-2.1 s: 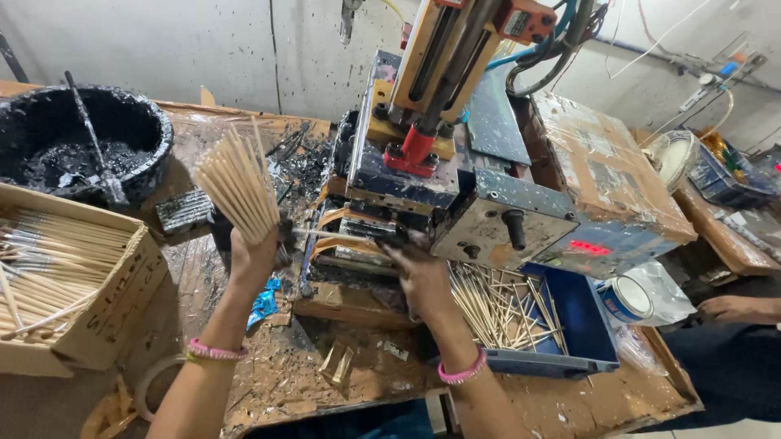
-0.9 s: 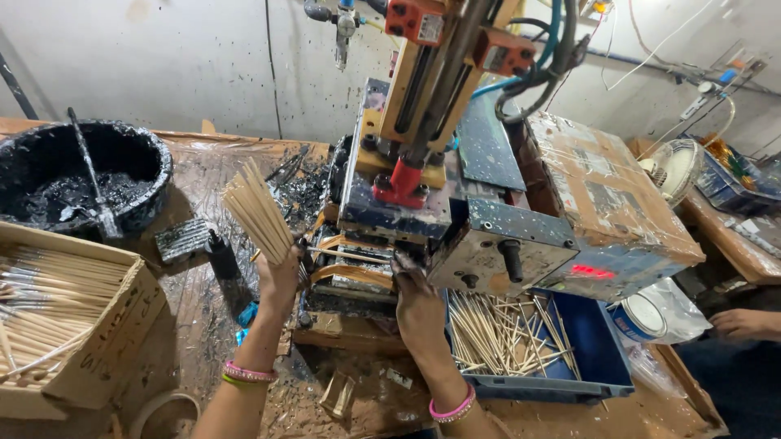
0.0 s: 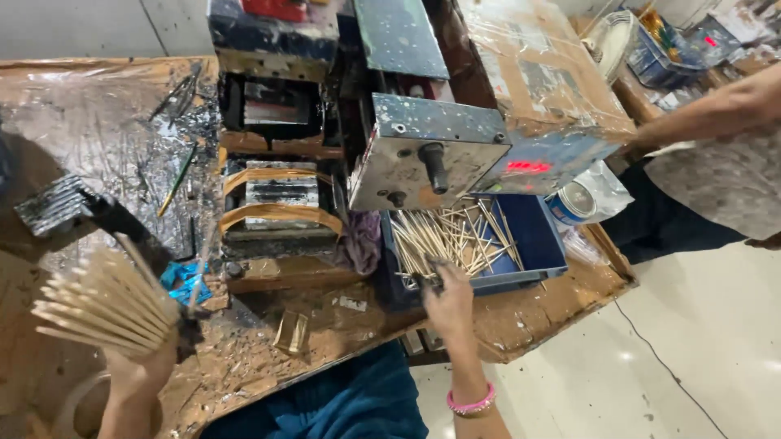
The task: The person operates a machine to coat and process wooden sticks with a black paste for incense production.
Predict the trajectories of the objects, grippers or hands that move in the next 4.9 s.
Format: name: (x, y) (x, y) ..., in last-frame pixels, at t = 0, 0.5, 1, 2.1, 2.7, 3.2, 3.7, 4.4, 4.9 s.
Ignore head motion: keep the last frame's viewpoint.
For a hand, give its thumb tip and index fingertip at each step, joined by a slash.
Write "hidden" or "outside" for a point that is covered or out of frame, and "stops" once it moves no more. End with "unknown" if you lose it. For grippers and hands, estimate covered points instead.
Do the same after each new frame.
bundle of wooden sticks: (112, 311) (141, 188) (158, 127) (263, 267) (149, 137) (149, 155) (211, 286) (143, 132) hidden
wooden stick: (203, 266) (262, 231) (273, 174) hidden hidden hidden hidden hidden hidden
wooden stick: hidden hidden hidden (331, 277) (270, 177) (269, 181) hidden hidden hidden
wooden stick: hidden hidden hidden hidden hidden hidden (289, 274) (273, 179) (280, 169)
left hand: (179, 320)/(174, 310) (185, 225)/(193, 224) (206, 165)/(214, 168) (262, 315)/(266, 306) (201, 171)/(209, 173) (198, 187)/(206, 193) (229, 322)/(235, 315) (188, 168)/(194, 166) unknown
right hand: (425, 275)/(428, 259) (337, 236)/(312, 217) (333, 187)/(319, 166) (365, 270)/(361, 259) (334, 200)/(321, 179) (329, 193)/(321, 182) (412, 282)/(411, 268) (339, 206)/(327, 185) (323, 199)/(320, 177)

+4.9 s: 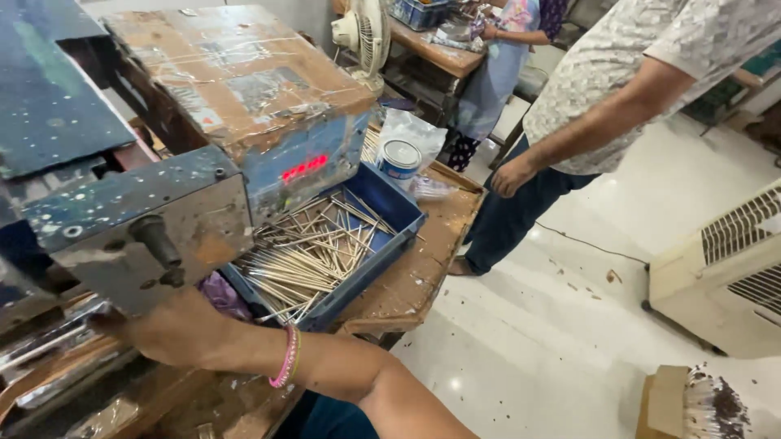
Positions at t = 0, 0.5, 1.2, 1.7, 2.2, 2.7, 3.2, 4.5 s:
wooden stick: hidden hidden hidden hidden outside (92, 404) (66, 335) hidden
right hand: (131, 334)/(108, 317) (234, 362)/(231, 334) (144, 318)/(108, 306) (121, 319)/(111, 312) (301, 310)/(293, 295) (174, 356)/(139, 360) (154, 306)/(116, 300) (168, 340)/(113, 343)

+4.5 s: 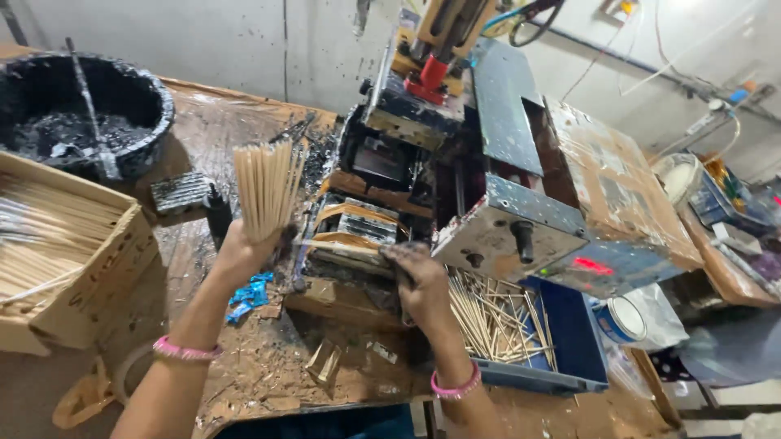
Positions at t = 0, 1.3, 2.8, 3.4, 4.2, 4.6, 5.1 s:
bundle of wooden sticks: (265, 190) (232, 288) (226, 219) (295, 248) (282, 168) (226, 220) (328, 298)
wooden stick: hidden (295, 292) (377, 258) hidden hidden hidden hidden
wooden stick: hidden hidden hidden (357, 296) (366, 268) (370, 253) hidden
left hand: (282, 231)/(286, 224) (254, 324)/(261, 314) (257, 248)/(257, 241) (291, 292)/(302, 285) (305, 205)/(307, 206) (248, 257)/(245, 247) (304, 334)/(325, 324)
right hand: (401, 274)/(387, 248) (457, 337)/(461, 326) (427, 293)/(430, 282) (407, 299)/(404, 291) (407, 247)/(400, 233) (422, 293)/(423, 277) (406, 328)/(404, 316)

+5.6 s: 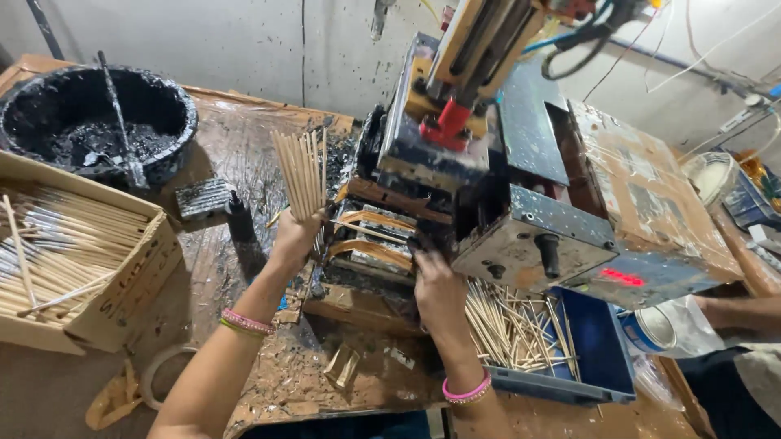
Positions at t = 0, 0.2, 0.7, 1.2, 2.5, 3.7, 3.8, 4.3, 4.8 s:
bundle of wooden sticks: (303, 176) (304, 179) (272, 218) (352, 332) (276, 250) (295, 186) (299, 188) (267, 230) (352, 341)
wooden stick: (370, 232) (374, 232) (368, 250) hidden hidden hidden hidden hidden hidden
wooden stick: hidden hidden hidden (392, 346) (373, 256) hidden hidden hidden hidden
wooden stick: hidden hidden hidden hidden hidden (368, 236) (373, 239) (373, 265) hidden
left hand: (319, 214)/(323, 214) (322, 217)/(326, 218) (300, 251)/(304, 244) (325, 361)/(335, 351) (293, 283)/(295, 276) (323, 220)/(321, 225) (325, 223)/(323, 228) (294, 255)/(302, 260) (331, 363)/(341, 351)
right hand: (422, 268)/(412, 243) (428, 264)/(418, 244) (427, 283)/(419, 268) (430, 361)/(430, 336) (423, 285)/(421, 272) (419, 267)/(411, 247) (423, 270)/(414, 249) (428, 295)/(423, 281) (424, 351)/(419, 333)

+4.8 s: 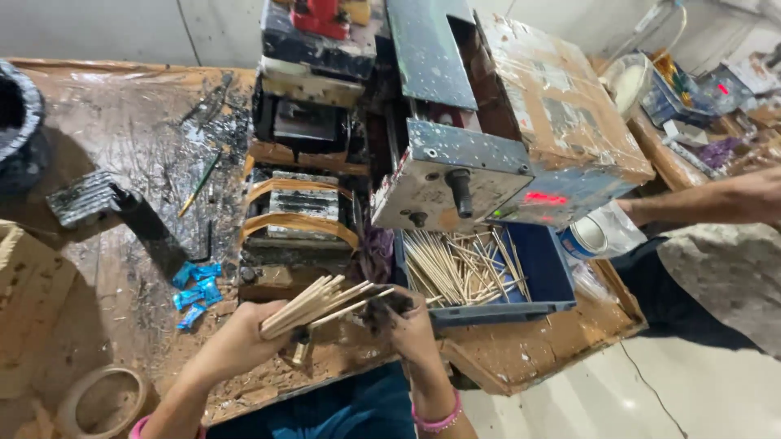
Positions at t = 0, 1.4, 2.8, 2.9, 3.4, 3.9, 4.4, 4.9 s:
bundle of wooden sticks: (305, 305) (160, 244) (214, 153) (208, 161) (185, 284) (206, 161) (224, 157) (228, 333)
wooden stick: (350, 307) (381, 237) hidden hidden hidden hidden hidden hidden
wooden stick: hidden hidden hidden hidden hidden (300, 212) (308, 200) (367, 249)
left hand: (285, 330)/(294, 317) (196, 276)/(200, 273) (244, 187)/(250, 193) (240, 197)/(244, 201) (215, 314)/(225, 312) (239, 203)/(244, 207) (252, 187)/(259, 194) (221, 364)/(224, 342)
right hand: (379, 302)/(373, 285) (423, 279)/(426, 268) (361, 215)/(355, 206) (361, 218)/(355, 208) (425, 322)/(431, 301) (361, 241)/(342, 217) (370, 226)/(358, 205) (411, 280)/(412, 266)

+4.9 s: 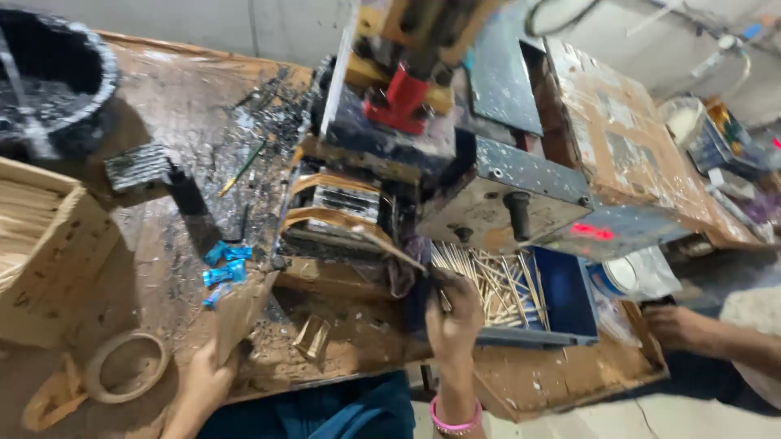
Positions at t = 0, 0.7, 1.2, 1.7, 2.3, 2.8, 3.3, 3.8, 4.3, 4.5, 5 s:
bundle of wooden sticks: (242, 315) (244, 186) (251, 129) (229, 152) (322, 290) (249, 130) (247, 138) (174, 272) (239, 162) (240, 132) (241, 130)
wooden stick: hidden (331, 247) (337, 186) (328, 192) hidden hidden hidden hidden hidden hidden hidden
wooden stick: hidden hidden hidden hidden (369, 306) (332, 189) (331, 193) hidden hidden hidden hidden
wooden stick: hidden hidden hidden hidden hidden hidden hidden (248, 253) (323, 219) (324, 193) (301, 173)
left hand: (233, 345)/(236, 323) (266, 232)/(270, 231) (283, 170)/(288, 168) (263, 187)/(268, 179) (301, 314)/(305, 306) (279, 169)/(283, 180) (278, 173)/(281, 184) (213, 297)/(220, 291) (261, 203)/(265, 204) (272, 173)/(277, 164) (273, 163)/(281, 161)
right hand: (432, 285)/(435, 270) (391, 270)/(384, 253) (388, 220)/(379, 195) (388, 226)/(383, 213) (400, 303)/(398, 293) (388, 224)/(378, 202) (385, 219)/(382, 206) (446, 311)/(450, 297) (387, 258)/(371, 232) (383, 224)/(368, 200) (389, 213)/(380, 192)

